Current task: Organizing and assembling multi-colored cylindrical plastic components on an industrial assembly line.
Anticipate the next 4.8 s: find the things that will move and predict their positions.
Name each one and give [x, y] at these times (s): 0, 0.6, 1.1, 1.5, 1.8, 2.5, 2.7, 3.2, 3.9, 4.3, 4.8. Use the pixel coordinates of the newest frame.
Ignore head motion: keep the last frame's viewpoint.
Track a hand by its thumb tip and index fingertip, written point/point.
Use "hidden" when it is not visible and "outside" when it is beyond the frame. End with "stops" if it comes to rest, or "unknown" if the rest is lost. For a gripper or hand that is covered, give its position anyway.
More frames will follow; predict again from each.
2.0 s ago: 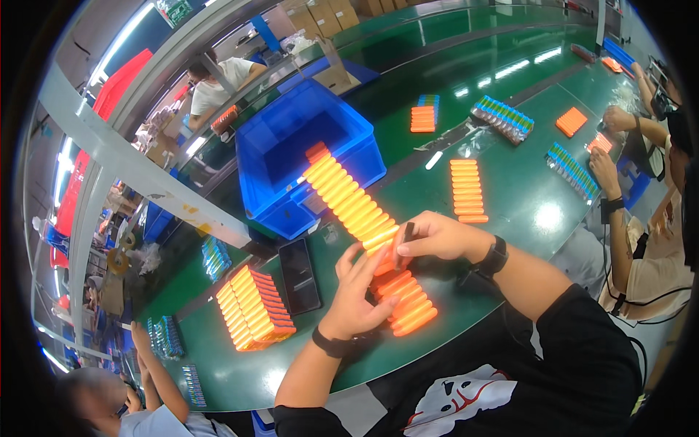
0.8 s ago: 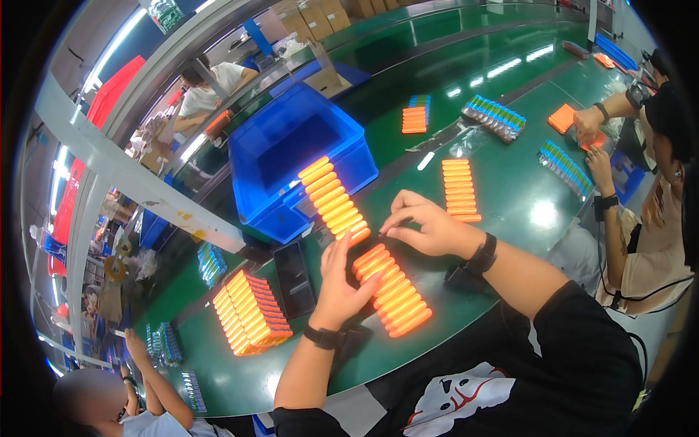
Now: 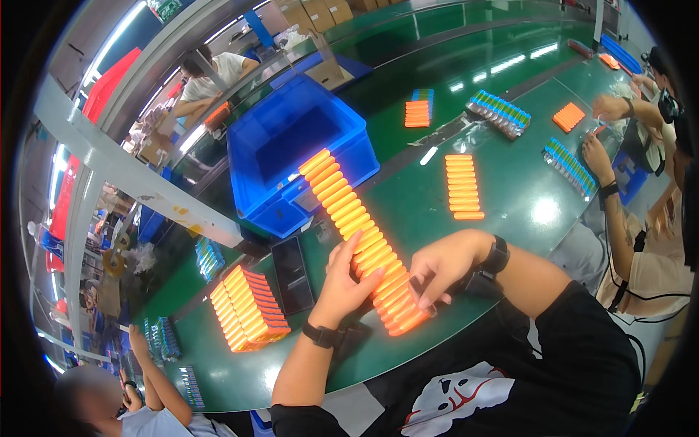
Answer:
strip of orange foam darts: [358, 235] [356, 238] [370, 227] [385, 270] [380, 269] [382, 273] [384, 281] [386, 283] [382, 281] [391, 273] [397, 278]
small dark cutter blade: [417, 286] [412, 265] [407, 246] [418, 286] [417, 287] [407, 230] [404, 214] [444, 263] [421, 252] [400, 247] [413, 286]
left hand: [379, 273]/[357, 234] [380, 274]/[352, 231] [388, 298]/[367, 242] [374, 272]/[355, 229] [372, 268]/[348, 228] unknown
right hand: [424, 309]/[429, 314] [385, 248]/[375, 243] [404, 267]/[402, 275] [424, 307]/[425, 312] [425, 308]/[428, 313] [383, 249]/[375, 244] [400, 228]/[395, 228] [449, 289]/[443, 299] [426, 278]/[421, 288] [395, 265]/[393, 273] [415, 309]/[422, 314]

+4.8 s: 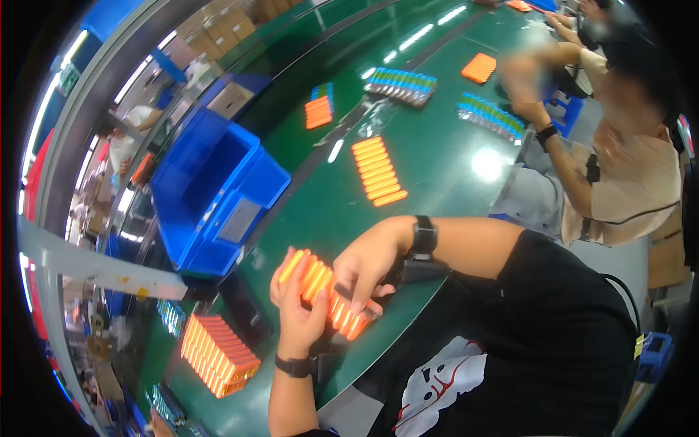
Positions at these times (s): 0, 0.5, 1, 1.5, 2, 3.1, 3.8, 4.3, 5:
strip of orange foam darts: [324, 292] [329, 303] [323, 306] [311, 301] stops
small dark cutter blade: [346, 293] [310, 259] [302, 239] [311, 217] hidden hidden hidden hidden hidden
empty blue plastic bin: [216, 194] [216, 194] [216, 194] [216, 194] [216, 194] [216, 194] [192, 166] [91, 243] hidden
left hand: [321, 292]/[307, 261] [304, 291]/[280, 261] [274, 282]/[262, 260] [262, 296]/[255, 275] [321, 362]/[313, 347] [249, 251]/[222, 232] [202, 191]/[191, 160] outside/[69, 364] unknown
right hand: [356, 315]/[367, 317] [308, 276]/[318, 284] [297, 258]/[305, 270] [301, 229]/[299, 237] [308, 223]/[334, 234] [435, 296]/[441, 291] [535, 323]/[538, 325] [475, 290]/[480, 284] [411, 372]/[415, 356]

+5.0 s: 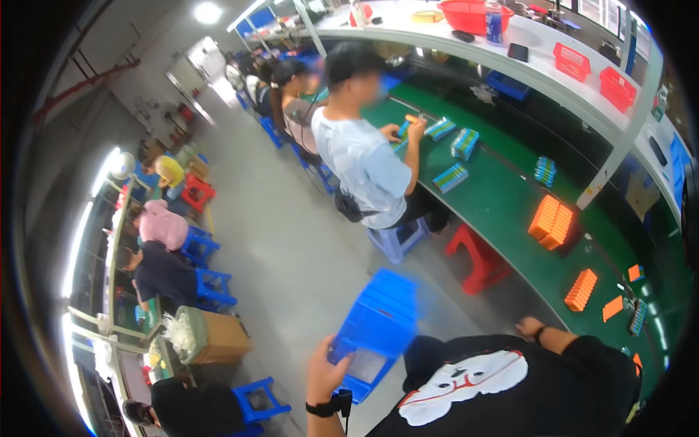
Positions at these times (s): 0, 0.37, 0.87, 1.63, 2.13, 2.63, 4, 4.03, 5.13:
empty blue plastic bin: [375, 331] [328, 335] [345, 354] [277, 288] [249, 246] [243, 241] [211, 166] [211, 165] [219, 125]
left hand: [352, 355]/[340, 337] [333, 345]/[323, 338] [346, 365]/[338, 363] [297, 283]/[302, 277] [248, 258]/[247, 259] [183, 254]/[184, 256] [210, 167]/[210, 168] [210, 166]/[209, 167] [217, 128]/[217, 129]
right hand: [514, 328]/[519, 330] [430, 284]/[431, 287] [500, 339]/[500, 343] [321, 240]/[325, 244] [375, 270]/[378, 274] [276, 151]/[278, 156] [249, 135]/[251, 137] [250, 135]/[252, 136] [243, 107]/[246, 109]

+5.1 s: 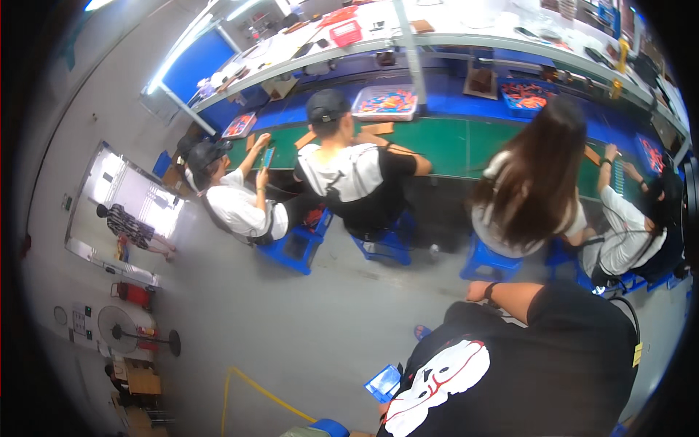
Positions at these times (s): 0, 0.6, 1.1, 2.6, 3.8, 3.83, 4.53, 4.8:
small dark cutter blade: hidden hidden hidden hidden [281, 178] [281, 178] [266, 154] [264, 163]
empty blue plastic bin: [383, 383] [317, 347] [296, 344] [266, 322] [271, 300] [271, 298] [278, 294] [280, 294]
left hand: [390, 396]/[382, 395] [321, 361]/[312, 361] [299, 353]/[294, 353] [260, 324]/[259, 324] [268, 313]/[267, 314] [267, 310]/[266, 311] [272, 306]/[268, 307] [274, 306]/[269, 307]
right hand: [466, 300]/[471, 297] [384, 257]/[390, 261] [356, 258]/[366, 259] [306, 236]/[307, 235] [281, 180]/[283, 183] [280, 179]/[282, 182] [265, 160]/[268, 159] [265, 160]/[268, 160]

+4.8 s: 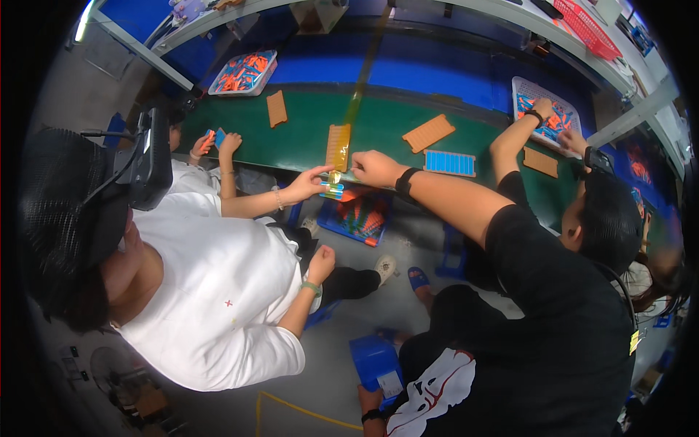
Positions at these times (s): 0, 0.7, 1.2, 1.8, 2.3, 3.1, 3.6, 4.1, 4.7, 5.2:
left hand: [380, 387]/[366, 385] [380, 386]/[367, 382] [380, 386]/[367, 383] [381, 386]/[370, 382] [384, 387]/[371, 384] [383, 388]/[372, 386] [384, 388]/[372, 385] [382, 386]/[371, 382] [383, 382]/[371, 378] [375, 367]/[365, 356]
right hand: [353, 168]/[356, 167] [346, 174]/[345, 172] [343, 174]/[341, 171] [347, 174]/[344, 173] [338, 171]/[339, 171] [339, 171]/[338, 169] [344, 178]/[344, 176] [348, 178]/[340, 169] [385, 213]/[383, 215] [429, 301]/[429, 302]

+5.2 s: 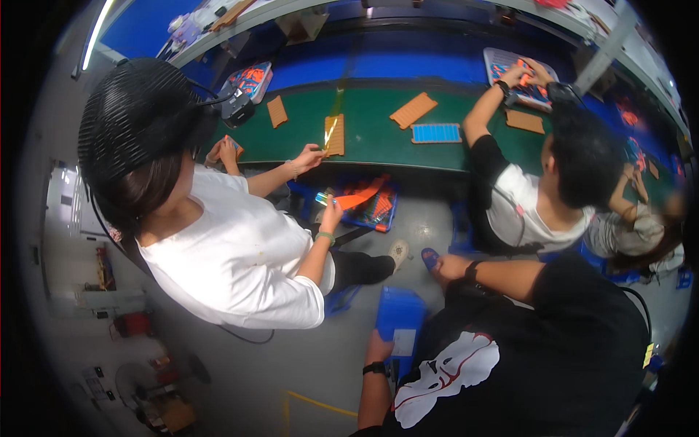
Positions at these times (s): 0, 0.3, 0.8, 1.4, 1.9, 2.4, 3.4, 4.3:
empty blue plastic bin: [400, 328] [412, 311] [428, 294] [438, 291] [428, 280] [434, 285] [439, 285] [441, 303]
left hand: [393, 340]/[383, 330] [404, 326]/[397, 314] [431, 317]/[419, 299] [436, 320]/[428, 302] [434, 307]/[425, 290] [442, 316]/[433, 299] [442, 315]/[436, 299] [435, 319]/[432, 312]
right hand: [438, 267]/[438, 269] [466, 283]/[465, 285] [464, 270]/[466, 274] [464, 273]/[468, 269] unknown

